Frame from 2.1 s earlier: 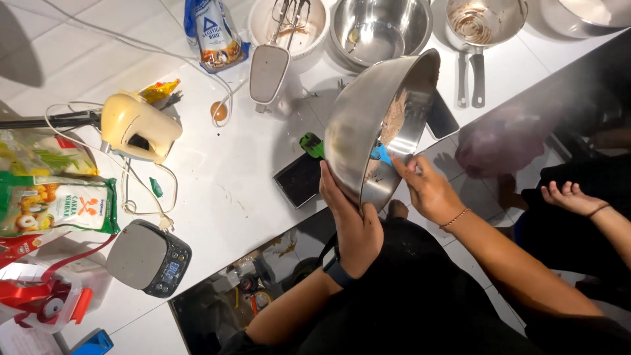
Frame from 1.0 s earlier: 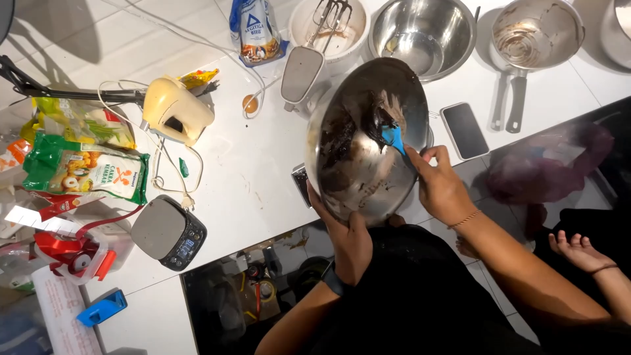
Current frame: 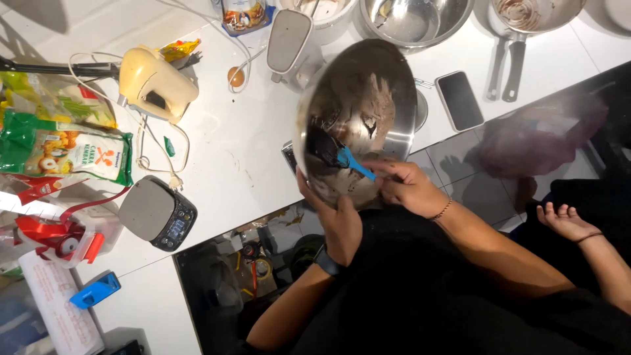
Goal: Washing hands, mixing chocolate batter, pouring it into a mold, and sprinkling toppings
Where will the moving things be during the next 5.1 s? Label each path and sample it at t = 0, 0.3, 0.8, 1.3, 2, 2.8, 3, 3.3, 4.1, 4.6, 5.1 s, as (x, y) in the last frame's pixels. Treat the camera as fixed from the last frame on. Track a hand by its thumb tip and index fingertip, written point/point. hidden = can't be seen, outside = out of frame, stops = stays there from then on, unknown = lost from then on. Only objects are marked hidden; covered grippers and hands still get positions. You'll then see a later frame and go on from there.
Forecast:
large steel mixing bowl with chocolate batter: (357, 124) (291, 123) (262, 139) (274, 136) (285, 131) (295, 117) (298, 113) (303, 106) (321, 93) (324, 93) (351, 88)
blue spatula: (363, 171) (447, 123) (420, 127) (421, 129) (420, 117) (428, 131) (424, 132) (421, 130) (434, 149) (437, 147) (380, 82)
left hand: (342, 201)/(296, 168) (301, 193)/(253, 184) (293, 212)/(245, 207) (301, 208)/(248, 202) (306, 202)/(257, 198) (310, 184)/(262, 184) (315, 189)/(271, 186) (308, 178)/(260, 171) (322, 156)/(272, 138) (323, 157)/(275, 137) (338, 147)/(291, 108)
right hand: (381, 181)/(366, 165) (468, 146)/(457, 122) (442, 144)/(427, 131) (429, 137)/(420, 131) (440, 126)/(419, 123) (450, 149)/(432, 132) (447, 147)/(429, 133) (442, 146)/(425, 134) (441, 151)/(433, 145) (443, 147)/(429, 145) (407, 86)/(382, 77)

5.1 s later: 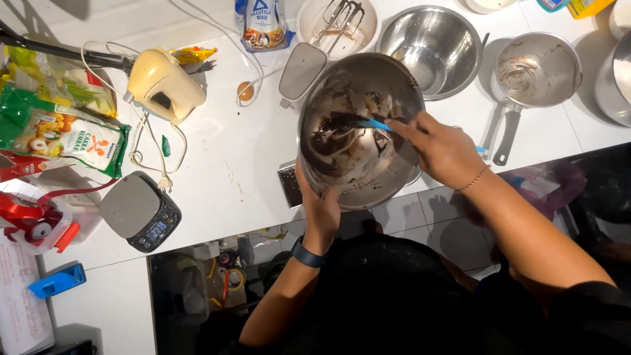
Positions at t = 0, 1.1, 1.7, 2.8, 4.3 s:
large steel mixing bowl with chocolate batter: (361, 131) (361, 144) (364, 155) (346, 130) (235, 174)
blue spatula: (388, 128) (389, 122) (371, 142) (348, 181) (466, 188)
left hand: (338, 185)/(300, 138) (328, 198)/(295, 156) (335, 203)/(300, 165) (352, 213)/(290, 191) (241, 242)/(211, 232)
right hand: (413, 137)/(391, 124) (416, 139)/(395, 122) (392, 157)/(376, 140) (369, 203)/(354, 194) (464, 209)/(461, 175)

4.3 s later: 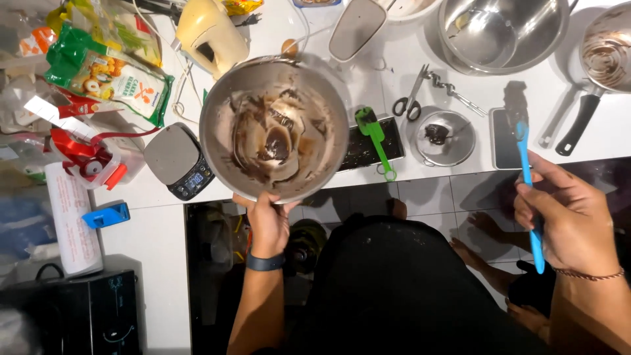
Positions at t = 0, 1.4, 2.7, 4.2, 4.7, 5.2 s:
large steel mixing bowl with chocolate batter: (274, 129) (246, 145) stops
blue spatula: (525, 168) (333, 160) (432, 155) (426, 159) (432, 155) (435, 157)
green spatula: (377, 141) (390, 133) (462, 129) (472, 126) (474, 130) (466, 126)
left hand: (274, 198)/(245, 184) (333, 181)/(344, 185) (419, 176)/(427, 183) (413, 174)/(419, 176) (425, 182)/(416, 169) (427, 184)/(418, 172)
right hand: (519, 191)/(523, 152) (405, 155)/(403, 147) (486, 154)/(467, 141) (492, 155)/(474, 143) (493, 163)/(478, 150) (483, 155)/(469, 143)

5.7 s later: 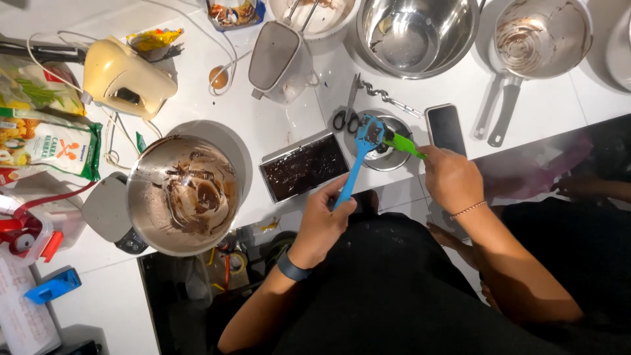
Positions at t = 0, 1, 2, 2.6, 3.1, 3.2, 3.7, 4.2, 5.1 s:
blue spatula: (353, 175) (521, 54) stops
green spatula: (409, 148) (559, 184) (503, 216) (495, 201) (486, 223) (473, 212) (494, 229) (495, 202) (477, 209)
small round steel tin: (385, 143) (385, 143) (409, 137) (453, 163) (455, 167) (456, 167) (449, 167) (452, 174) (429, 176)
left hand: (353, 202)/(347, 176) (521, 69)/(501, 78) (413, 161)/(399, 119) (462, 199)/(414, 137) (467, 212)/(414, 159) (473, 214)/(415, 159) (464, 202)/(410, 153) (466, 213)/(418, 150) (421, 226)/(399, 125)
right hand: (429, 160)/(420, 155) (542, 210)/(539, 210) (511, 226)/(513, 229) (504, 225)/(533, 243) (505, 256)/(543, 275) (488, 243)/(524, 258) (519, 259)/(559, 284) (514, 229)/(560, 244) (516, 229)/(545, 214)

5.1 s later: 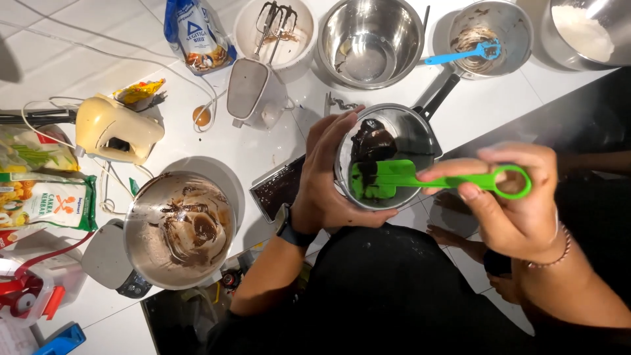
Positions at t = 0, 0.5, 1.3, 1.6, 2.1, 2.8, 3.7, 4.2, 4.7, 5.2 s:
green spatula: (434, 179) (441, 161) (487, 165) (451, 173) (457, 154) (448, 149) (484, 175) (597, 126) (607, 142) (559, 113)
small round steel tin: (386, 157) (381, 176) (384, 176) (385, 165) (388, 157) (405, 153) (408, 153) (398, 153) (492, 113) (497, 93)
left hand: (395, 208)/(352, 118) (390, 234)/(357, 128) (389, 233)/(364, 125) (398, 223)/(362, 117) (405, 217)/(361, 119) (424, 209)/(372, 114) (429, 202)/(376, 131) (415, 181)/(373, 137) (503, 145)/(468, 99) (478, 162)/(464, 122)
right hand: (470, 189)/(488, 171) (472, 154)/(483, 138) (515, 164)/(532, 141) (445, 178)/(456, 166) (484, 150)/(491, 127) (509, 181)/(463, 164) (506, 187)/(526, 183) outside outside (594, 120)/(604, 125)

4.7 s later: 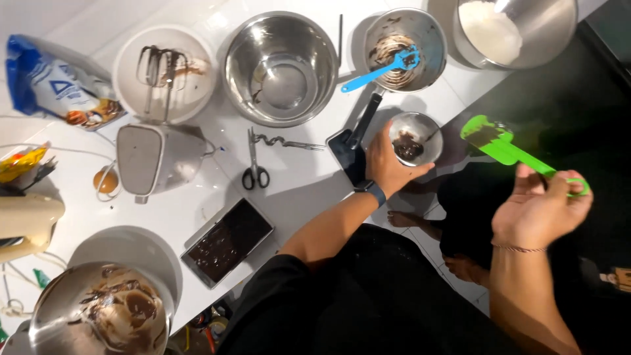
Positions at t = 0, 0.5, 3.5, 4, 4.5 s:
green spatula: (523, 158) (477, 126) hidden hidden hidden
small round steel tin: (414, 139) (416, 116) hidden hidden hidden
left hand: (431, 165)/(391, 121) (409, 191)/(389, 149) outside outside outside
right hand: (552, 174)/(568, 184) (510, 132)/(518, 137) unknown

